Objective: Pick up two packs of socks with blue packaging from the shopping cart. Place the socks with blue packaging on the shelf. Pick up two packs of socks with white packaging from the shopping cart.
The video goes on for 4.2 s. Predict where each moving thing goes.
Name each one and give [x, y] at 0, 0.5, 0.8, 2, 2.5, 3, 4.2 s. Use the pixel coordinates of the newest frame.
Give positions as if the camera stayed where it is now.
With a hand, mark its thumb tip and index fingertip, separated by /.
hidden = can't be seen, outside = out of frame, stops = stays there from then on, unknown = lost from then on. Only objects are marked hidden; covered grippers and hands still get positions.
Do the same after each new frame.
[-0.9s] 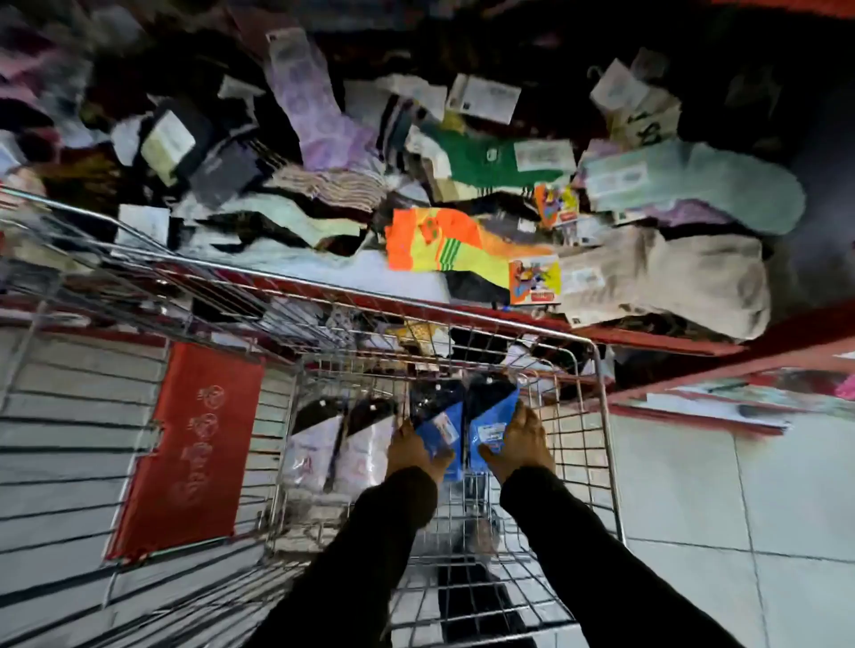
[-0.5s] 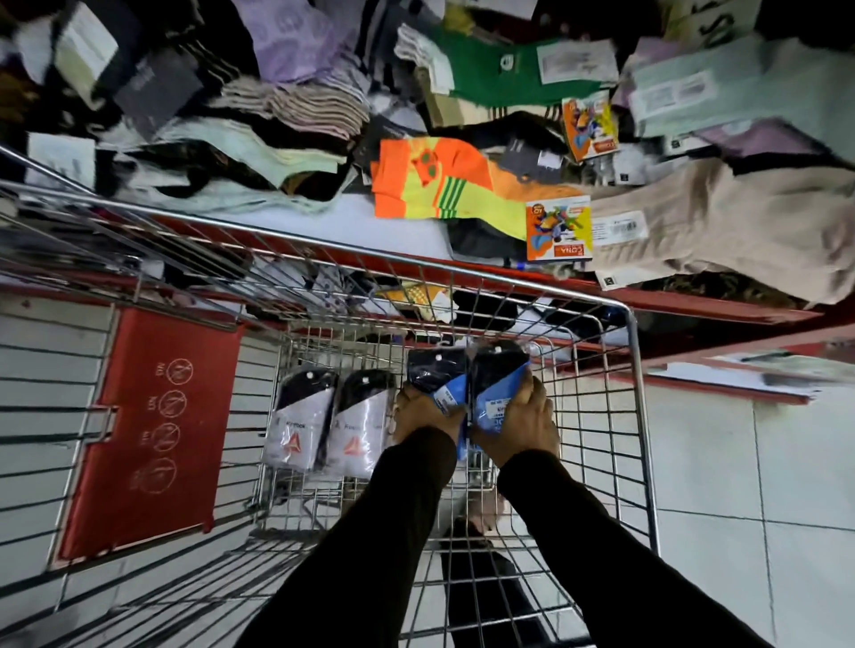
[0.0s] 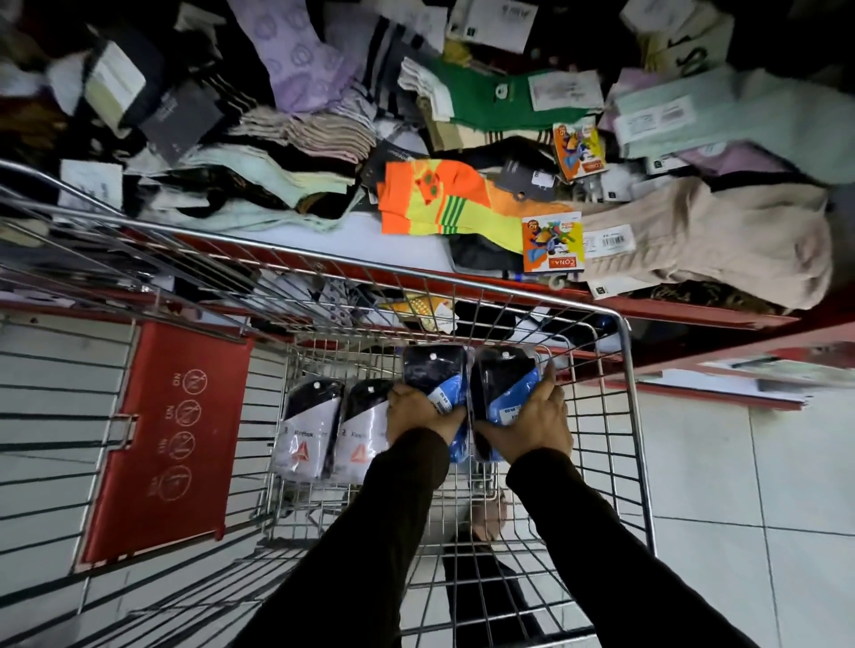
blue and black sock pack: [436, 393] [321, 326] [15, 37] hidden hidden hidden hidden
blue and black sock pack: [505, 393] [506, 335] [525, 112] hidden hidden hidden hidden
white and black Reebok sock pack: [307, 430] [307, 430] [307, 430] [307, 430] [307, 430] [307, 430] [280, 398]
white and black Reebok sock pack: [361, 432] [361, 432] [361, 432] [361, 432] [361, 432] [361, 432] [378, 408]
left hand: [465, 407]/[401, 391] [379, 369]/[271, 312] [243, 203]/outside unknown
right hand: [471, 421]/[555, 369] [434, 402]/[588, 347] [386, 251]/[668, 153] unknown

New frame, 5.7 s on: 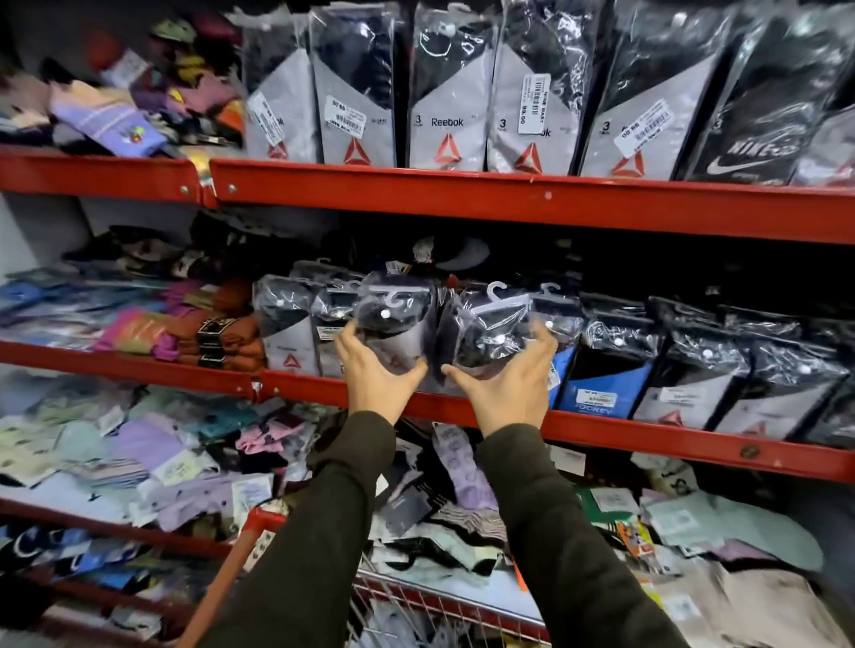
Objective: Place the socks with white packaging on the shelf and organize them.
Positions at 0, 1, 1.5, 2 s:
white and black Reebok sock pack: [394, 329] [409, 339] [417, 336] [409, 344]
white and black Reebok sock pack: [486, 337] [466, 343] stops
left hand: [424, 360]/[360, 324] [395, 348]/[413, 278] [415, 362]/[418, 281] [540, 378]/[555, 289]
right hand: [445, 364]/[529, 327] [477, 347]/[478, 278] [484, 367]/[487, 285] [585, 381]/[612, 300]

